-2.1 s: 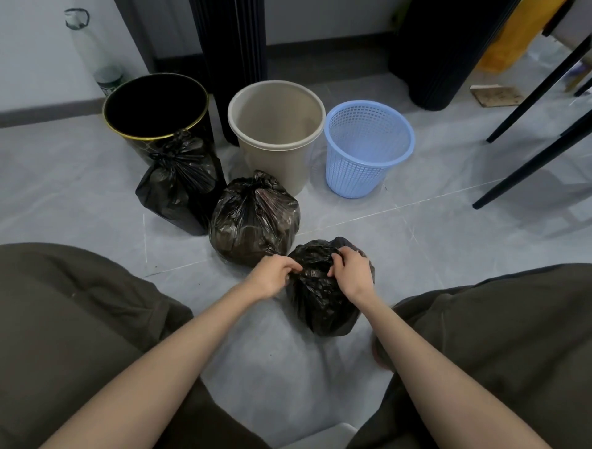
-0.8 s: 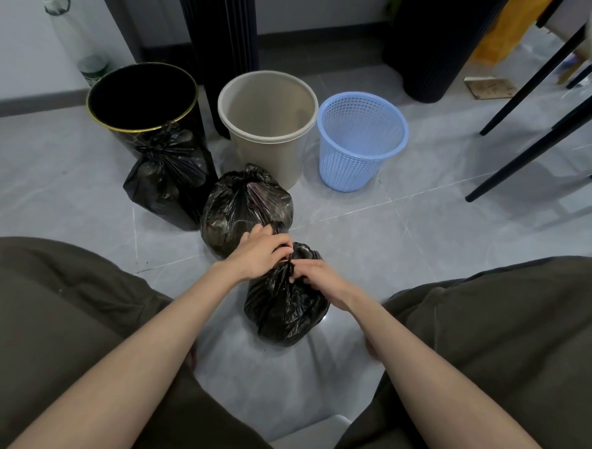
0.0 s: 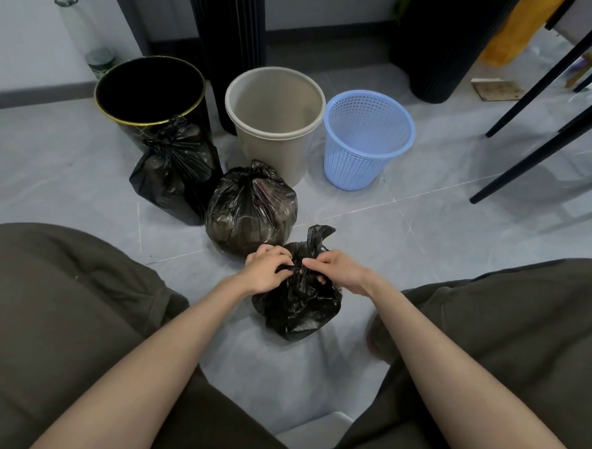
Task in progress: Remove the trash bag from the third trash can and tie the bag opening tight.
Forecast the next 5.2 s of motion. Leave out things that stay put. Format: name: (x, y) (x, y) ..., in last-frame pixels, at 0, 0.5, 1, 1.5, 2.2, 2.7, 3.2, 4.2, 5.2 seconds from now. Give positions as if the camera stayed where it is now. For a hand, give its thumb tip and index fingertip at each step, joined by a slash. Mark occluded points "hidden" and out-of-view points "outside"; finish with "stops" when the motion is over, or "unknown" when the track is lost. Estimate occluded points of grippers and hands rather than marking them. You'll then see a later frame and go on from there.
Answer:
small black trash bag: (298, 292) (298, 293) (293, 296) (296, 293) (288, 299) (294, 300) (299, 303) stops
left hand: (293, 269)/(294, 266) (288, 261)/(291, 271) (282, 259)/(277, 267) (245, 257)/(248, 259) (261, 252)/(264, 251) (291, 259)/(289, 261) (296, 250)/(298, 255) (296, 242)/(305, 260) (303, 273)/(303, 265)
right hand: (302, 260)/(317, 274) (323, 273)/(300, 258) (300, 266)/(292, 257) (346, 265)/(340, 271) (337, 262)/(332, 269) (321, 243)/(307, 254) (310, 258)/(306, 272) (308, 272)/(301, 274) (317, 263)/(313, 269)

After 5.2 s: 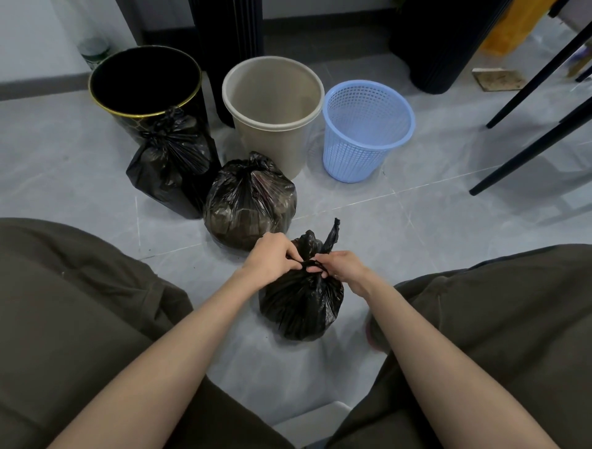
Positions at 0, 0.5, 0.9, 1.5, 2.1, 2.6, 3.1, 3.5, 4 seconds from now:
small black trash bag: (302, 292) (303, 287) (305, 284) (302, 301) (289, 286) (283, 288) (283, 291) (283, 283) (279, 284)
left hand: (302, 265)/(302, 257) (283, 283)/(284, 274) (288, 289)/(287, 284) (285, 267)/(287, 265) (286, 289)/(279, 285) (286, 260)/(290, 261) (277, 263)/(283, 265) (260, 261)/(265, 263) (266, 283)/(258, 262)
right hand: (316, 255)/(312, 261) (307, 268)/(311, 267) (325, 273)/(322, 267) (332, 269)/(324, 271) (311, 265)/(301, 253) (299, 269)/(297, 263) (292, 268)/(294, 261) (301, 266)/(306, 263) (292, 263)/(286, 238)

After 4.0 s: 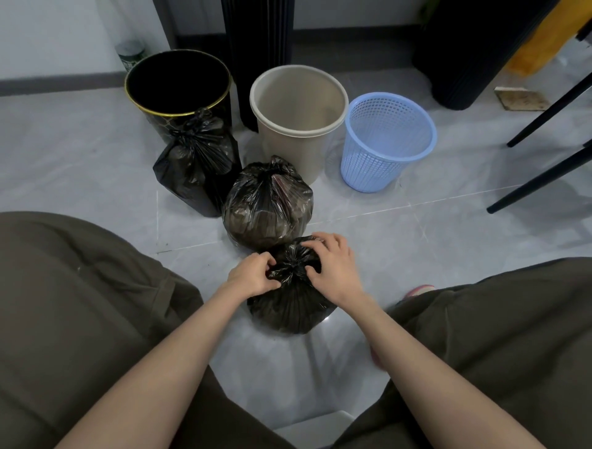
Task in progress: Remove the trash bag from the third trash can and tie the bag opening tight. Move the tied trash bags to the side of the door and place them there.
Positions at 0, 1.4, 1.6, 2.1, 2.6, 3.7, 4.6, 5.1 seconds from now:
small black trash bag: (293, 287) (357, 217) (353, 226) (360, 214) (394, 134) outside outside outside
round translucent black trash bag: (267, 205) (270, 204) (268, 208) (270, 199) (251, 116) hidden outside outside
left hand: (281, 284)/(273, 264) (270, 170)/(267, 159) (266, 175)/(266, 164) (268, 176)/(272, 166) (240, 34)/(249, 35) unknown
right hand: (308, 267)/(304, 242) (365, 180)/(365, 179) (362, 188)/(365, 188) (365, 177)/(366, 178) (429, 12)/(421, 24) unknown

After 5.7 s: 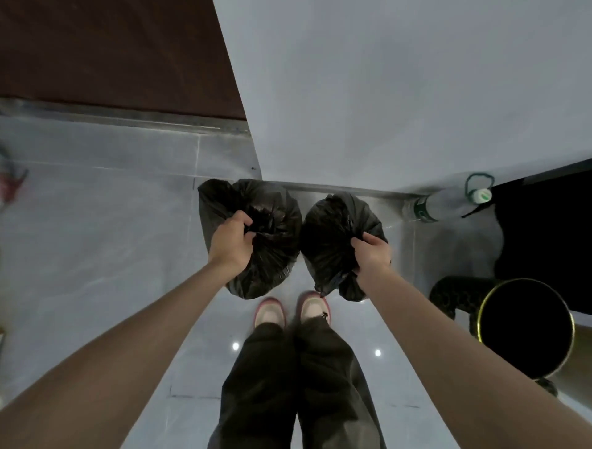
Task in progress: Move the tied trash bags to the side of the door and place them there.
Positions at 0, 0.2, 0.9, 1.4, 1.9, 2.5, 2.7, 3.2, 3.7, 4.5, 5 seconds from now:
small black trash bag: (340, 243) (332, 236) (326, 223) stops
round translucent black trash bag: (253, 236) (254, 227) (248, 220) (242, 214) stops
angular black trash bag: (546, 387) (546, 387) (546, 387) (546, 387) (546, 387) (546, 387) (546, 387) (546, 387) (546, 387) (546, 387) (515, 413)
left hand: (250, 228)/(248, 220) (259, 220)/(254, 214) (255, 218)/(240, 203) (274, 213)/(280, 199) (419, 341)/(418, 287) outside unknown
right hand: (351, 240)/(357, 232) (337, 234)/(343, 228) (327, 232)/(339, 220) (346, 239)/(341, 226) outside outside unknown

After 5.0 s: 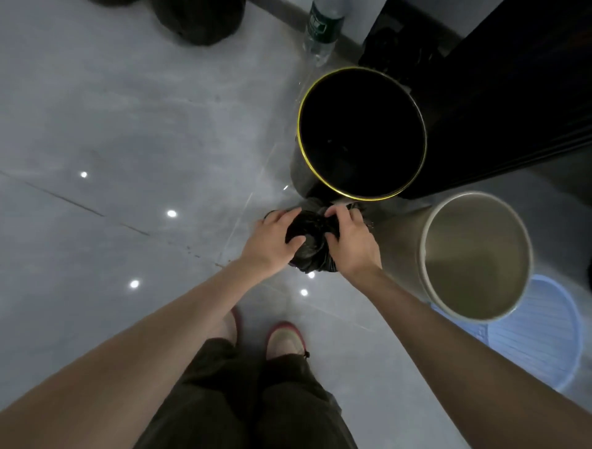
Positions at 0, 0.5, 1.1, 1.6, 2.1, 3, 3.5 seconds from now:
angular black trash bag: (314, 239) (306, 251) hidden hidden outside outside outside
left hand: (301, 236)/(297, 207) (295, 251)/(296, 224) unknown
right hand: (331, 233)/(327, 215) (321, 234)/(320, 237) unknown

